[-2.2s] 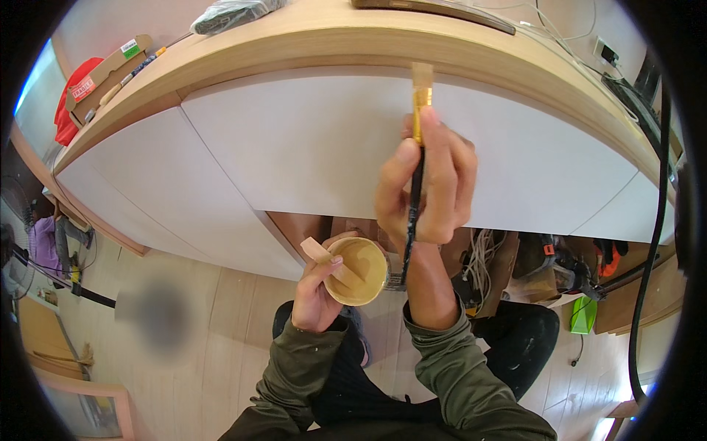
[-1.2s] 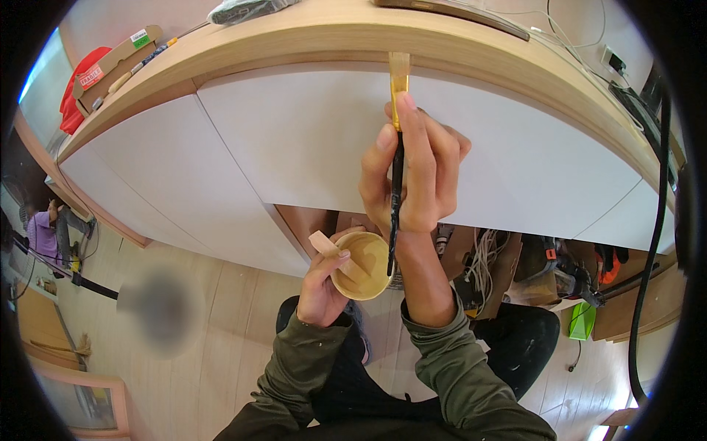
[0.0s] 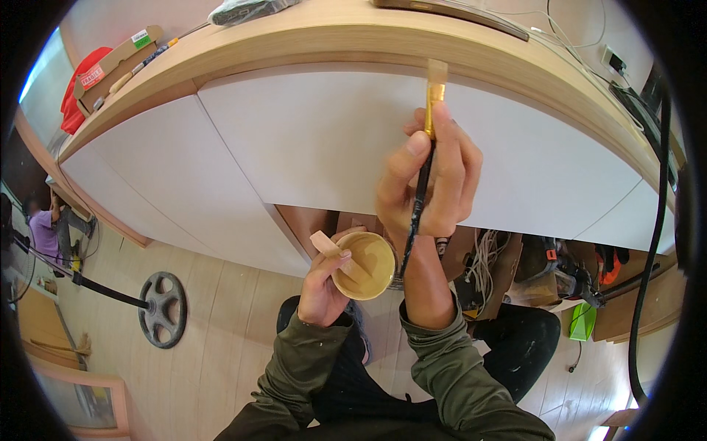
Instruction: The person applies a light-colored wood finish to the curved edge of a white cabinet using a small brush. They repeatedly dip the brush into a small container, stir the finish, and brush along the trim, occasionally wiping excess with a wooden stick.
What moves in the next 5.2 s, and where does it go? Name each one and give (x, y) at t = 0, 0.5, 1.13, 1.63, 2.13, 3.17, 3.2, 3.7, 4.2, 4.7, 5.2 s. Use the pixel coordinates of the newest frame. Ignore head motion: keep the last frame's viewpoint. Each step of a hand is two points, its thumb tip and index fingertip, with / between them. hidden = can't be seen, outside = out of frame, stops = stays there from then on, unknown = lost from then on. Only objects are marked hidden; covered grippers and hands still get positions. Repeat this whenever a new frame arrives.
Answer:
small black paintbrush with gold ferrule: (425, 163) (436, 164) (393, 161) (381, 159) (391, 160) (418, 171) (418, 169) (437, 166) (475, 176) (464, 171) (481, 190)
right hand: (414, 128)/(438, 102) (428, 127)/(453, 104) (381, 130)/(391, 100) (372, 125)/(377, 92) (379, 124)/(389, 94) (414, 133)/(426, 107) (415, 133)/(427, 107) (436, 130)/(453, 101) (468, 141)/(486, 115) (466, 135)/(478, 107) (470, 157)/(492, 137)

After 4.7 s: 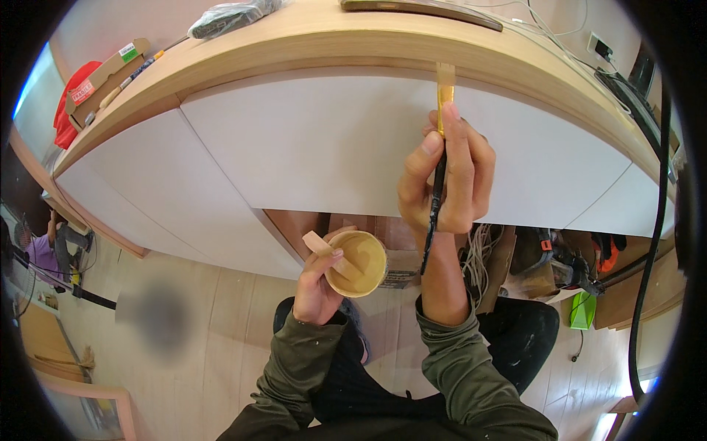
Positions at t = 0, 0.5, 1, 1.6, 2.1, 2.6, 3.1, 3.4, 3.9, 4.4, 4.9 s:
small black paintbrush with gold ferrule: (440, 165) (459, 184) (475, 293) (454, 322) (429, 315) (407, 306) (395, 305) (389, 303) (390, 301) (387, 300) (380, 300)
small paper cup of wood finish: (355, 263) (356, 262) (378, 292) (416, 334) (400, 328) (379, 320) (369, 320) (363, 319) (365, 317) (365, 317) (359, 318)
flat wooden stir stick: (331, 256) (334, 254) (364, 276) (413, 311) (393, 307) (369, 303) (358, 303) (351, 302) (354, 301) (352, 303) (346, 304)
left hand: (338, 251)/(352, 230) (339, 250)/(353, 231) (371, 275)/(397, 263) (421, 316)/(442, 310) (402, 310)/(426, 302) (378, 303)/(401, 293) (365, 303)/(387, 292) (361, 303)/(382, 292) (362, 300)/(385, 290) (361, 299)/(386, 291) (354, 300)/(381, 291)
right hand: (440, 130)/(450, 101) (447, 152)/(466, 130) (465, 270)/(478, 269) (445, 318)/(455, 305) (454, 323)/(451, 305) (540, 153)/(594, 115) (532, 143)/(583, 103) (493, 127)/(523, 64) (497, 144)/(502, 144) (453, 120)/(473, 68) (410, 125)/(446, 50)

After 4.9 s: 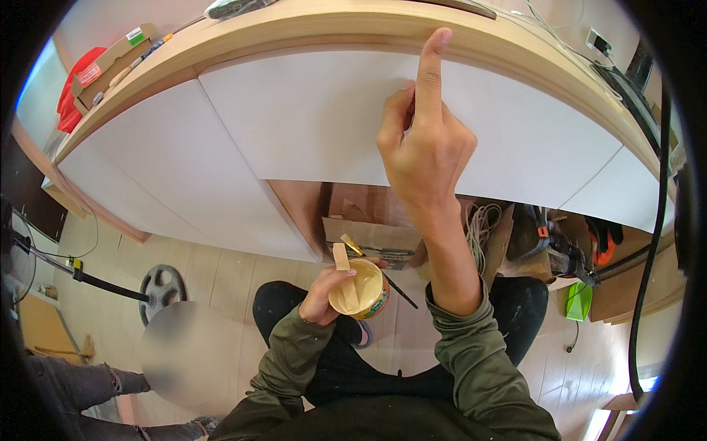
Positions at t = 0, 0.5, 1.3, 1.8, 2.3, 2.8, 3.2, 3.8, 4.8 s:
small black paintbrush with gold ferrule: (379, 271) (372, 266) (381, 272) (390, 273) (403, 264) (401, 267) (416, 273) (414, 301) (419, 292)
small paper cup of wood finish: (358, 289) (352, 283) (354, 275) (369, 281) (383, 288) (387, 293) (399, 293) (384, 311) (385, 309)
flat wooden stir stick: (346, 275) (339, 270) (340, 261) (355, 266) (370, 270) (375, 274) (392, 271) (382, 286) (382, 283)
left hand: (354, 269)/(380, 264) (347, 267)/(367, 256) (347, 259)/(362, 252) (363, 265)/(382, 256) (382, 271)/(402, 260) (390, 274)/(406, 269) (406, 276)/(422, 272) (392, 292)/(416, 289) (399, 291)/(414, 279)
right hand: (408, 99)/(440, 31) (291, 148)/(277, 68) (494, 276)/(510, 245) (521, 306)/(531, 287) (497, 332)/(491, 327) (400, 314)/(399, 316) (390, 298)/(390, 301) (506, 351)/(507, 351) (426, 301)/(426, 276)

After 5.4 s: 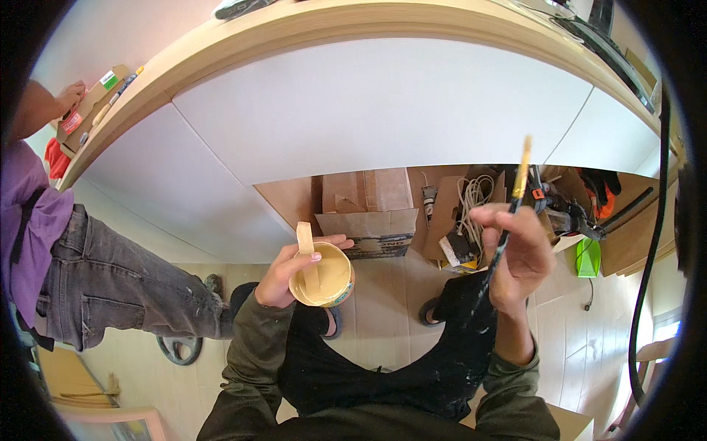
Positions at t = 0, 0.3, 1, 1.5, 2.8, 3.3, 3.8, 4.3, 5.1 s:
small black paintbrush with gold ferrule: (507, 229) (397, 185) (343, 120) (313, 110) (304, 114) (311, 114) (316, 114) (327, 115) (326, 109)
small paper cup of wood finish: (321, 276) (315, 287) (303, 288) (299, 286) (304, 286) stops
flat wooden stir stick: (308, 256) (301, 268) (289, 271) (284, 269) (290, 269) stops
left hand: (319, 255)/(342, 239) (312, 268)/(333, 252) (299, 269)/(320, 253) stops
right hand: (488, 233)/(495, 211) (396, 184)/(384, 159) (332, 99)/(338, 70) (311, 92)/(303, 62) (310, 87)/(284, 54) (314, 88)/(293, 54) (319, 91)/(301, 55) (328, 89)/(318, 56) (326, 81)/(320, 50)

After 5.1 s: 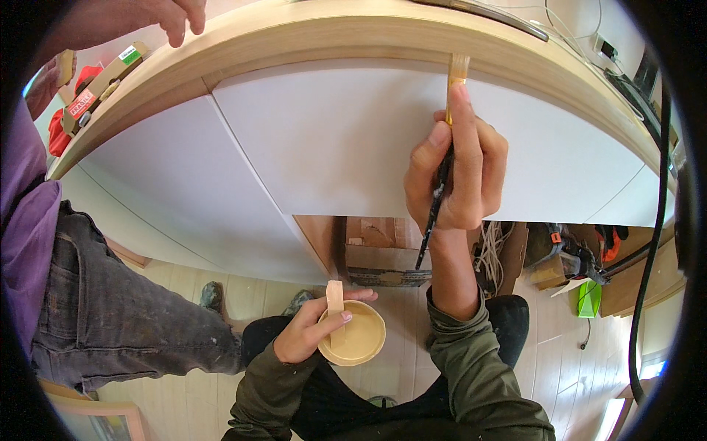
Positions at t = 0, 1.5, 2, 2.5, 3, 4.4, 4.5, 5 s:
small black paintbrush with gold ferrule: (446, 161) (453, 168) (407, 160) (526, 288) (506, 345) (491, 326) (488, 320) (480, 319)
small paper cup of wood finish: (350, 333) (360, 318) (361, 317) (364, 316) (362, 313) (403, 315) (399, 312) hidden
flat wooden stir stick: (336, 312) (344, 301) (346, 298) (348, 296) (346, 296) (386, 299) (383, 296) hidden
left hand: (350, 313)/(369, 296) (357, 300)/(374, 286) (359, 301)/(374, 285) (361, 300)/(377, 281) (359, 296)/(376, 279) (385, 281)/(411, 283) (384, 280)/(409, 281) unknown
right hand: (447, 122)/(460, 85) (429, 122)/(447, 128) (402, 128)/(399, 128) (482, 280)/(516, 279) (494, 327)/(501, 323) (478, 314)/(469, 298) (471, 310)/(466, 296) (463, 304)/(459, 296)

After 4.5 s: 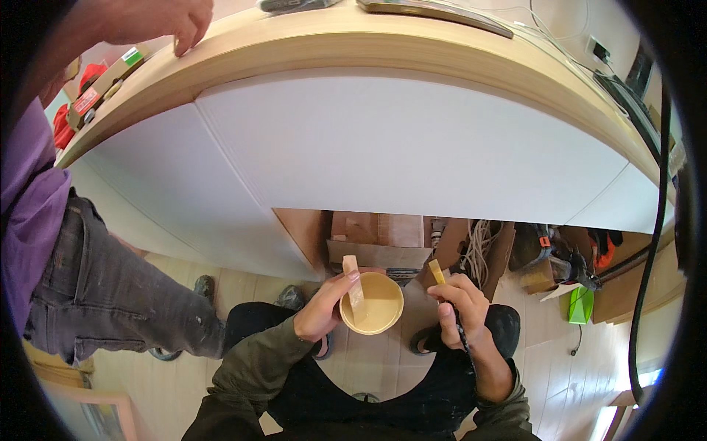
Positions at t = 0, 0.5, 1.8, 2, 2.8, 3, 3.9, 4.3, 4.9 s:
small black paintbrush with gold ferrule: (455, 314) (447, 313) (440, 300) (451, 298) (459, 293) (460, 295) (449, 297) stops
small paper cup of wood finish: (370, 303) hidden (388, 326) (384, 312) (385, 301) (388, 301) (387, 299) (389, 301) (390, 309)
flat wooden stir stick: (355, 287) hidden (398, 305) (410, 299) (412, 291) (411, 285) (400, 294) (399, 283) (400, 290)
right hand: (438, 304)/(434, 289) (431, 297)/(426, 289) (404, 303)/(405, 289) (420, 294)/(420, 283) (423, 291)/(421, 280) (429, 284)/(428, 276) (415, 288)/(416, 278) (420, 281)/(420, 270) (417, 286)/(417, 277)

